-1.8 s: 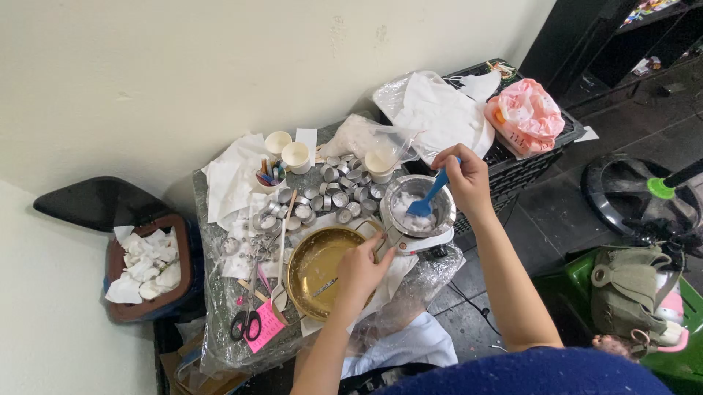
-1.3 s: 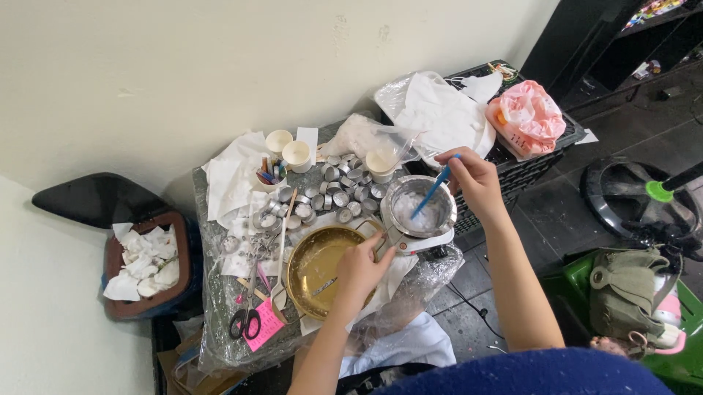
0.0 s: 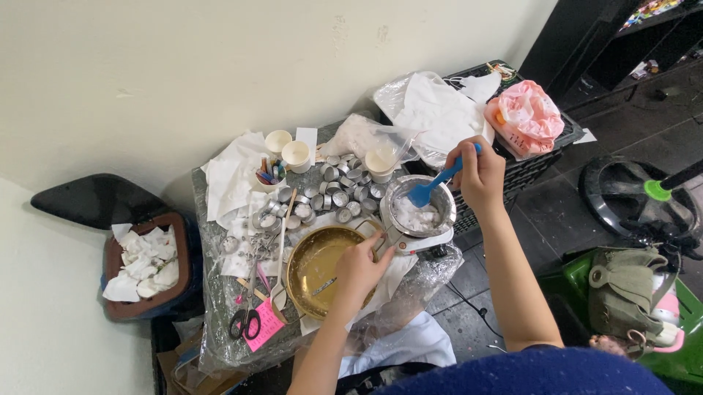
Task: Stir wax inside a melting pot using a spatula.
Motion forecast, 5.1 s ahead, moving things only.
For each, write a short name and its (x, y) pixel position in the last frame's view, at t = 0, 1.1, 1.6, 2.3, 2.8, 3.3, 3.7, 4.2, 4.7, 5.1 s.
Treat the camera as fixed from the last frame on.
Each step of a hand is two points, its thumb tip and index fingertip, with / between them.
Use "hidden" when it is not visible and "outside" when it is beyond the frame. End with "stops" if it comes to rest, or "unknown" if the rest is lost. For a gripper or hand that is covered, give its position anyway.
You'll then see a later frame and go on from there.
blue spatula: (443, 177) (428, 185) (431, 191) (426, 195) (419, 193) (425, 193) (432, 189) (427, 188) (442, 184) (437, 180)
right hand: (467, 143)/(456, 155) (440, 154)/(433, 168) (436, 167)/(435, 174) (419, 167)/(429, 176) (426, 165)/(414, 180) (436, 167)/(427, 166) (444, 155)/(447, 153) (428, 172)/(433, 167) (437, 175)/(439, 176) (433, 175)/(441, 174)

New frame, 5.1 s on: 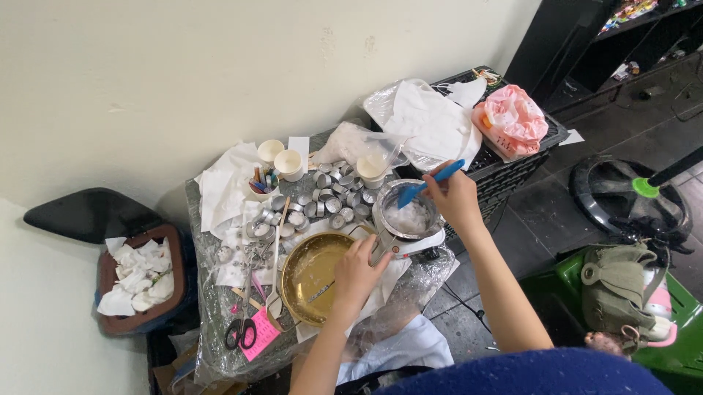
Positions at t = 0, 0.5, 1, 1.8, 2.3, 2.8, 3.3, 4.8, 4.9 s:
blue spatula: (429, 183) (438, 181) (419, 181) (432, 178) (411, 184) (400, 193) (412, 204) (431, 199) (433, 200)
right hand: (426, 178)/(433, 177) (441, 172)/(443, 169) (419, 175)/(416, 172) (440, 159)/(430, 173) (421, 168)/(411, 185) (407, 176)/(405, 200) (423, 183)/(419, 211) (431, 201)/(429, 199) (431, 202)/(430, 198)

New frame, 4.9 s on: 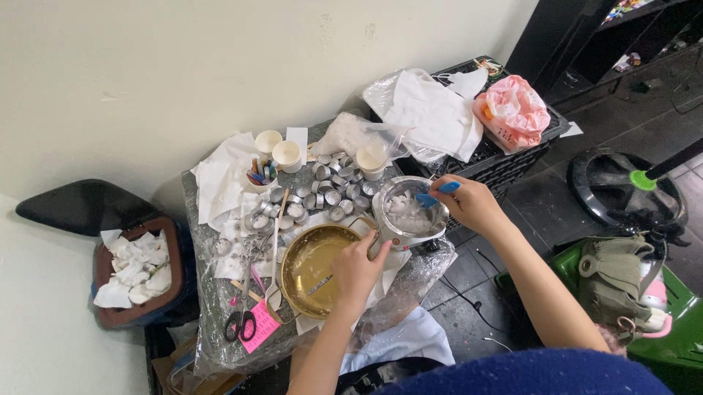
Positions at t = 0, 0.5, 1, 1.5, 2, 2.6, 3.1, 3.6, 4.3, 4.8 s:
blue spatula: (437, 193) (438, 190) (427, 199) (409, 190) (427, 172) (417, 174) (443, 180) (434, 188) (425, 202) (417, 184)
right hand: (435, 195)/(434, 191) (435, 189)/(434, 187) (417, 184)/(425, 194) (399, 175)/(394, 191) (422, 168)/(419, 172) (413, 175)/(413, 173) (439, 174)/(444, 175) (430, 186)/(431, 184) (426, 207)/(421, 201) (410, 176)/(422, 176)

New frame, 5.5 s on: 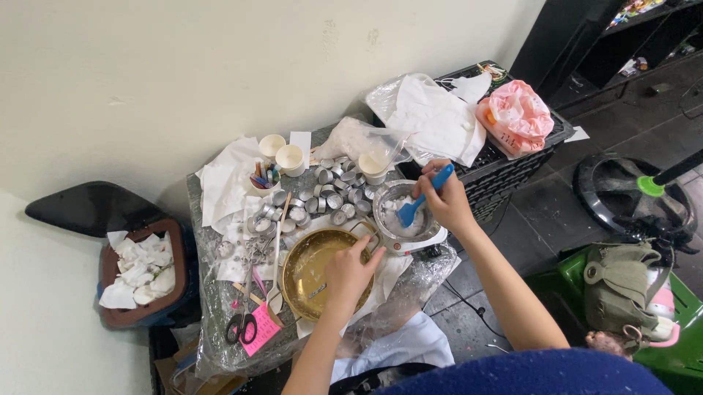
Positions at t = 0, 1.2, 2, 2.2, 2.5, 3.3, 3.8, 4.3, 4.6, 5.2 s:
blue spatula: (425, 195) (423, 196) (426, 193) (421, 190) (426, 191) (419, 189) (445, 178) (423, 194) stops
right hand: (422, 178)/(425, 172) (424, 167)/(430, 171) (443, 163)/(441, 165) (435, 171)/(429, 173) (430, 162)/(441, 169) (418, 186)/(421, 174) (449, 168)/(459, 161) (420, 187)/(429, 181) (430, 180)/(437, 175) (431, 187)/(436, 179)

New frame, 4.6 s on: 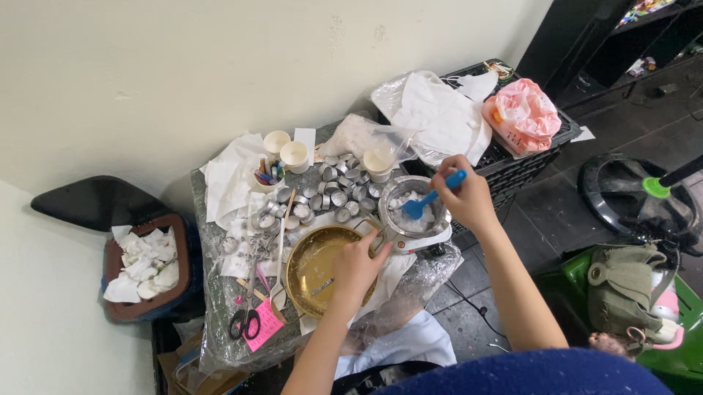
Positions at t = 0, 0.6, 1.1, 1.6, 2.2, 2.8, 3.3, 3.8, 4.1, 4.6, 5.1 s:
blue spatula: (433, 195) (432, 190) (470, 189) (462, 189) (438, 199) (439, 186) (429, 182) (410, 198) (433, 187) (424, 192) (422, 206)
right hand: (434, 178)/(441, 173) (435, 185)/(440, 177) (488, 183)/(494, 173) (479, 183)/(484, 173) (440, 196)/(448, 190) (445, 171)/(449, 172) (438, 167)/(435, 169) (411, 197)/(409, 197) (444, 174)/(439, 178) (436, 183)/(424, 189) (428, 197)/(424, 209)

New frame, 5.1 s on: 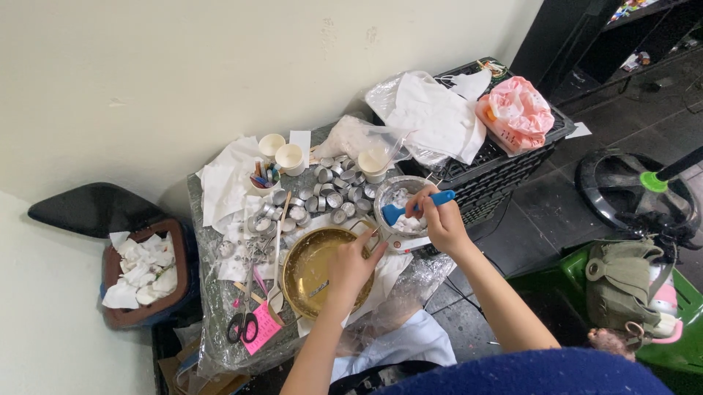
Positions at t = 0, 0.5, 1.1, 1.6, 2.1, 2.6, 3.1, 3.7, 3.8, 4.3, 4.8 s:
blue spatula: (418, 205) (431, 191) (423, 199) (422, 185) (414, 192) (440, 195) (422, 196) (405, 181) (403, 184) (418, 173) (400, 190)
right hand: (425, 196)/(420, 208) (440, 179)/(436, 185) (429, 183)/(424, 196) (428, 171)/(419, 185) (417, 175)/(418, 192) (443, 185)/(438, 187) (408, 200)/(416, 195) (396, 189)/(401, 187) (396, 190)/(399, 188) (409, 177)/(415, 178) (391, 199)/(393, 198)

